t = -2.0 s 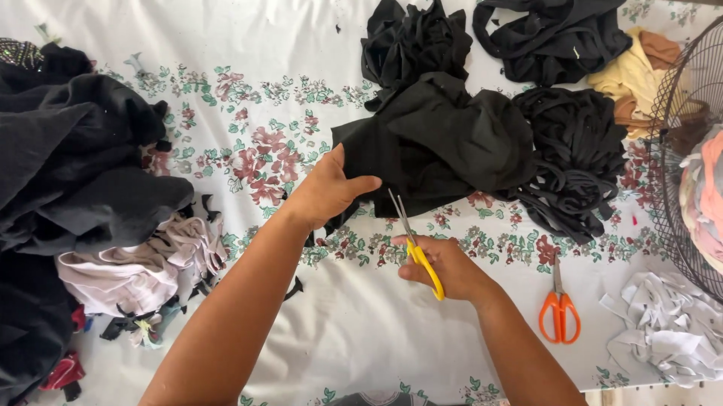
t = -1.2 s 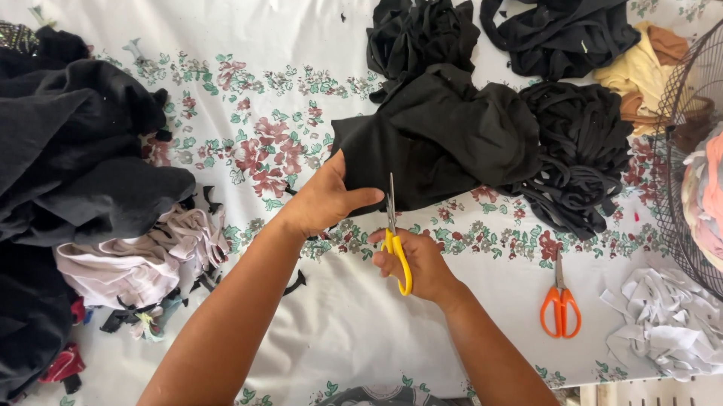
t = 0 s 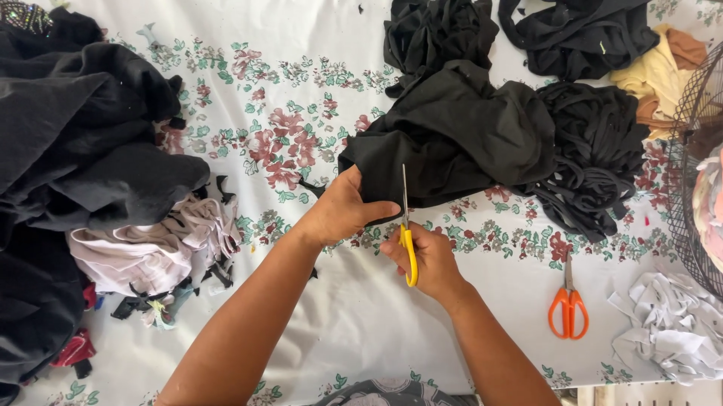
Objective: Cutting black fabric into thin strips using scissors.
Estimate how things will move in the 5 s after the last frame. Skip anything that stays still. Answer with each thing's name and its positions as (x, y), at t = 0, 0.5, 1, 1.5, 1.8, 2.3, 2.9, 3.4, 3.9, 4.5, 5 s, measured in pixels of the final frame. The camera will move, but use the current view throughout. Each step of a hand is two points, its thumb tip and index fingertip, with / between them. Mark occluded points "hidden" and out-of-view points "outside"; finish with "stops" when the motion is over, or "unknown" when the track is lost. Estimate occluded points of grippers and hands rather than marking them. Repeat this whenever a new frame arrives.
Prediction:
yellow-handled scissors: (407, 232) (406, 232) (403, 235) (402, 238) (402, 239) (402, 240) (404, 247) stops
left hand: (395, 209)/(399, 166) (392, 208)/(397, 175) (392, 213)/(395, 183) (389, 206)/(395, 173) (388, 203)/(391, 161) (390, 193)/(390, 155) (389, 209)/(384, 178) (397, 226)/(398, 200) (396, 220)/(396, 184) (395, 220)/(391, 187) (395, 225)/(384, 176)
right hand: (382, 247)/(391, 247) (383, 248)/(390, 248) (380, 250)/(386, 249) (381, 253)/(385, 254) (381, 254)/(387, 256) (380, 255)/(390, 259) (386, 259)/(394, 266) stops

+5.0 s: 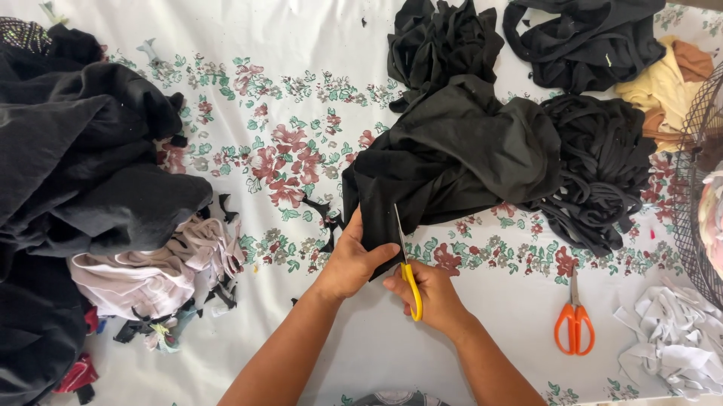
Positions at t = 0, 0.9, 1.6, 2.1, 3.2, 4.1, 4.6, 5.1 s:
yellow-handled scissors: (406, 266) (407, 263) (408, 263) (409, 270) (407, 265) outside (458, 213) (415, 256)
large piece of black fabric: (453, 156) (453, 156) (454, 158) (451, 156) (455, 159) (481, 143) (469, 151) (470, 148)
left hand: (395, 247)/(384, 196) (398, 245)/(398, 215) (399, 239)/(398, 208) (389, 220)/(389, 199) (391, 192)/(403, 188) (272, 160)/(341, 148) (383, 187)/(382, 196) (366, 150)/(399, 156)
right hand: (387, 281)/(397, 287) (388, 278)/(398, 286) (389, 275)/(396, 282) (389, 282)/(396, 289) (391, 276)/(400, 283) (666, 102)/(699, 83) (437, 234)/(458, 189) (399, 289)/(406, 264)

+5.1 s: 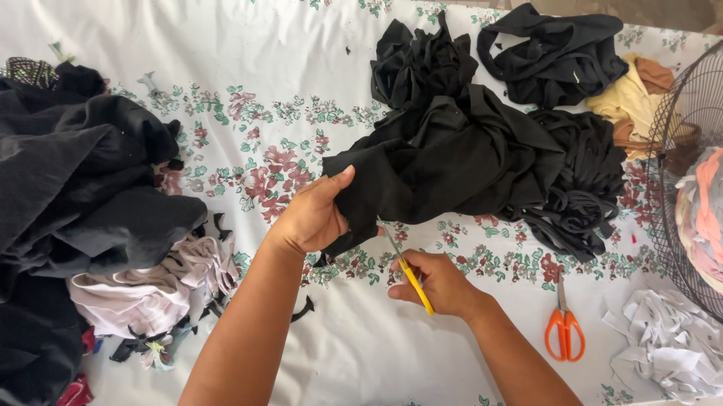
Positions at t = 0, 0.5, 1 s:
left hand: (349, 167)/(380, 172) (350, 168)/(380, 172) (374, 215)/(369, 199)
right hand: (389, 298)/(395, 274) (372, 285)/(382, 265) (372, 281)/(385, 273)

